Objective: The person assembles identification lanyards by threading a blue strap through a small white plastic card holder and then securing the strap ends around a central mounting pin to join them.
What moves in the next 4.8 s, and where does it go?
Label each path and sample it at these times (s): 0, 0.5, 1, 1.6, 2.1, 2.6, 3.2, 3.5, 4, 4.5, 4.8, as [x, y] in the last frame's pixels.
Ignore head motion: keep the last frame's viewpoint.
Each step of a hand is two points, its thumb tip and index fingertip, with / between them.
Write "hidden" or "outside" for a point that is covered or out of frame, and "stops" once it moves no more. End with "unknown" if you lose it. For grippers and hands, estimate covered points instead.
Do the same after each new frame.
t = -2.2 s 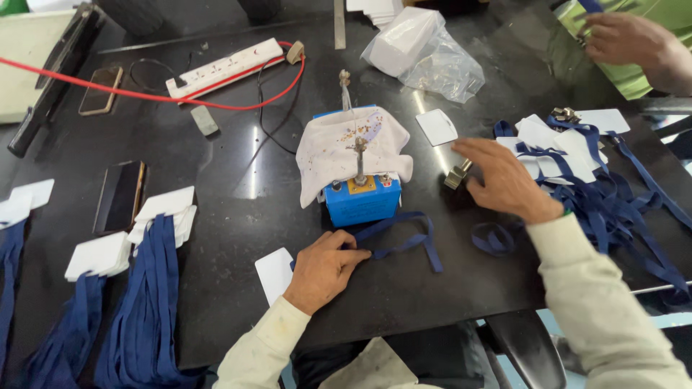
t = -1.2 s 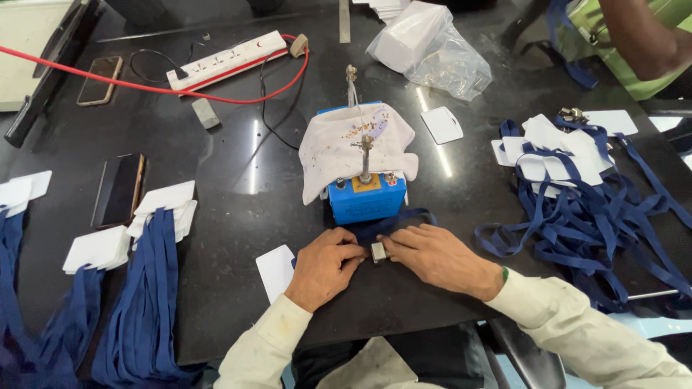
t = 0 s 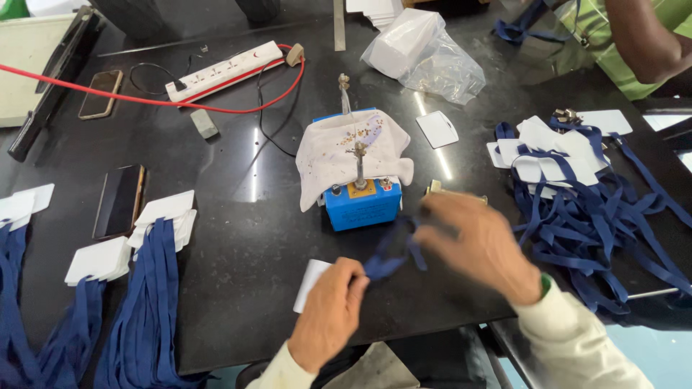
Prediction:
blue lanyard with white card: [365, 270] [523, 231] [563, 188] [567, 183] [567, 183] hidden hidden hidden hidden hidden hidden
blue lanyard with white card: hidden hidden hidden [304, 230] [371, 252] [337, 240] [282, 252] [303, 260] [316, 257] [332, 234] [333, 231]
left hand: [363, 279]/[357, 275] [292, 230]/[275, 218] [200, 206]/[149, 199] [285, 226]/[296, 213] [367, 271]/[366, 245] [190, 291]/[199, 288] [59, 297]/[72, 287] [57, 281]/[63, 287] [165, 173]/[182, 174] [346, 124]/[353, 115] [351, 120]/[356, 111]
right hand: [426, 242]/[428, 202] [525, 215]/[513, 201] [566, 173]/[577, 135] [391, 232]/[394, 216] [384, 257]/[365, 244] [478, 202]/[476, 209] [536, 180]/[532, 190] [570, 172]/[564, 181] [494, 116]/[485, 116] [396, 118]/[390, 116] [395, 117]/[389, 110]

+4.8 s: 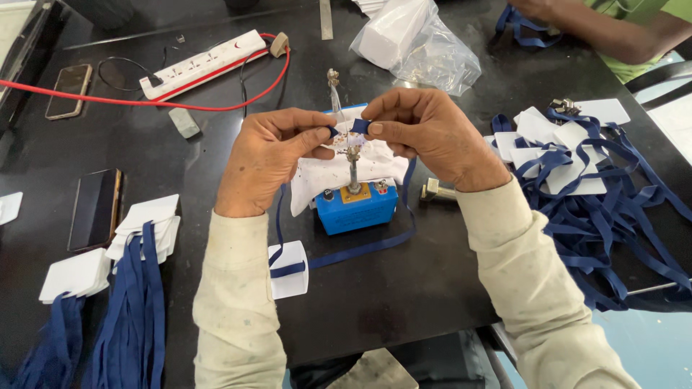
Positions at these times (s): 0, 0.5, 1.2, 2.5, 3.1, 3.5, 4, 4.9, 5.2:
right hand: [374, 128]/[366, 119] [371, 122]/[366, 123] [363, 129]/[359, 124] [362, 134]/[356, 130] [360, 135]/[352, 129] [361, 135]/[353, 130] [373, 129]/[369, 118] [360, 144]/[355, 141] [358, 145]/[355, 142]

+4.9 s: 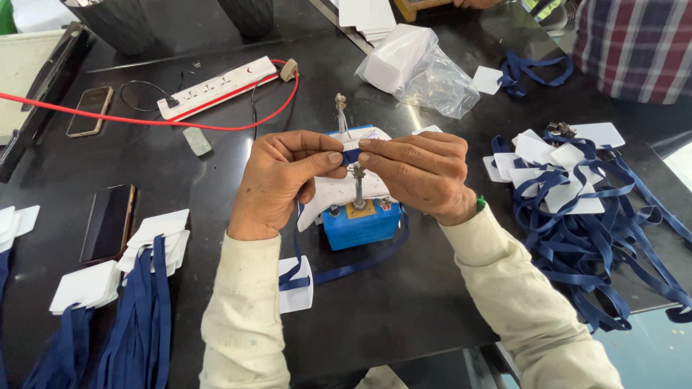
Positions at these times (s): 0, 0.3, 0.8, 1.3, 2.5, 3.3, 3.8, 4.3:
large metal hex bolt: [437, 209] [437, 209] [437, 209] [437, 209] [426, 222] [372, 310] [377, 312] [432, 233]
blue lanyard with white card: [316, 268] [315, 269] [361, 262] [336, 281] stops
left hand: [333, 157]/[338, 148] [332, 156]/[336, 148] [347, 265]/[342, 245] [359, 310]/[362, 301] [358, 312]/[360, 303] [357, 313]/[360, 304] [357, 313]/[359, 303] [357, 311]/[355, 293]
right hand: [368, 159]/[364, 156] [367, 160]/[364, 157] [399, 243]/[392, 243] [389, 310]/[379, 298] [421, 231]/[422, 203] [373, 321]/[362, 287] [376, 323]/[365, 289] [426, 238]/[426, 211]

